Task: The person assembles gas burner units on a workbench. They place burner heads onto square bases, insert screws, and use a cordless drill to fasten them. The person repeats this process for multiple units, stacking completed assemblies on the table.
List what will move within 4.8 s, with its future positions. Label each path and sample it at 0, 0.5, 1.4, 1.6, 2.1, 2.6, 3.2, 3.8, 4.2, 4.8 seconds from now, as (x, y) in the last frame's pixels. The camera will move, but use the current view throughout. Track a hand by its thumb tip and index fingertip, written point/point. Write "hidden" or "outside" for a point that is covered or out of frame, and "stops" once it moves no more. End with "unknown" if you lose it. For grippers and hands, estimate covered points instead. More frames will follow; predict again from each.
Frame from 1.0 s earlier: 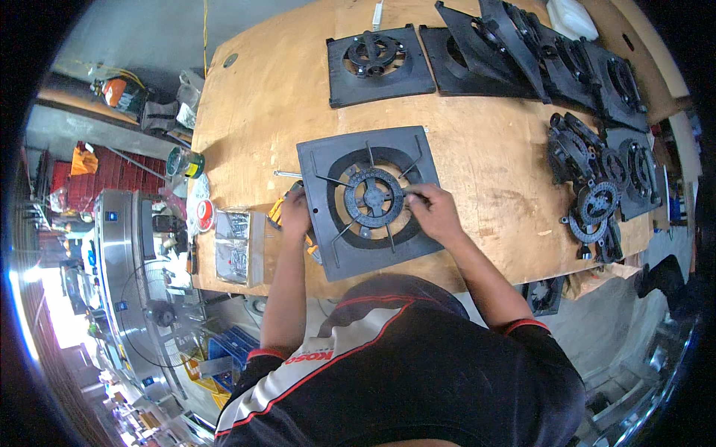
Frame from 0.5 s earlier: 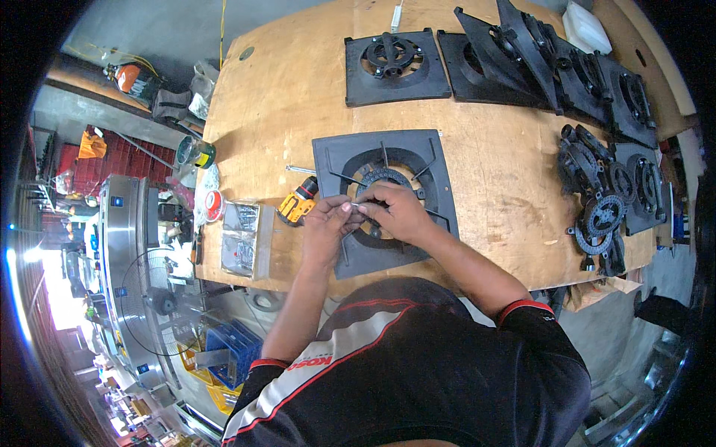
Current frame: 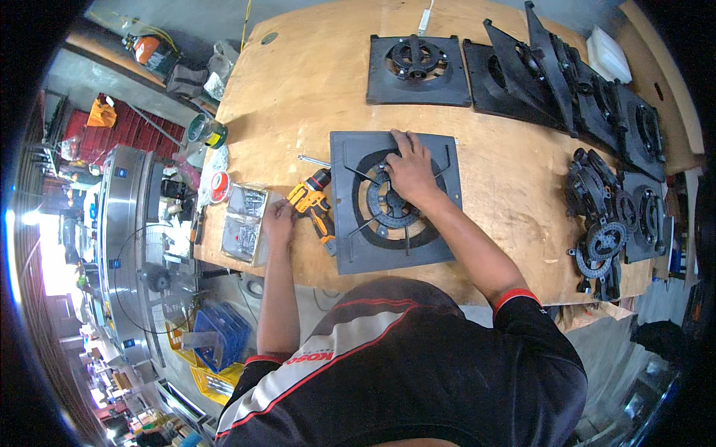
small silver screw: hidden hidden hidden (323, 182) (349, 172) (344, 173) (346, 172) (389, 229) (380, 233) (380, 233)
left hand: (290, 205)/(288, 202) (290, 221)/(280, 213) (285, 212)/(279, 212) (321, 188)/(319, 183) (349, 176)/(349, 173) (344, 178)/(344, 176) (346, 177)/(345, 174) (383, 231)/(381, 225) (344, 209)/(342, 199) (319, 240)/(319, 236)
right hand: (390, 168)/(392, 161) (392, 166)/(393, 159) (388, 167)/(392, 161) (386, 168)/(390, 162) (379, 172)/(383, 167) (375, 171)/(377, 167) (375, 171)/(379, 163) (390, 229)/(389, 232) (438, 200)/(441, 190) (425, 196)/(432, 177)

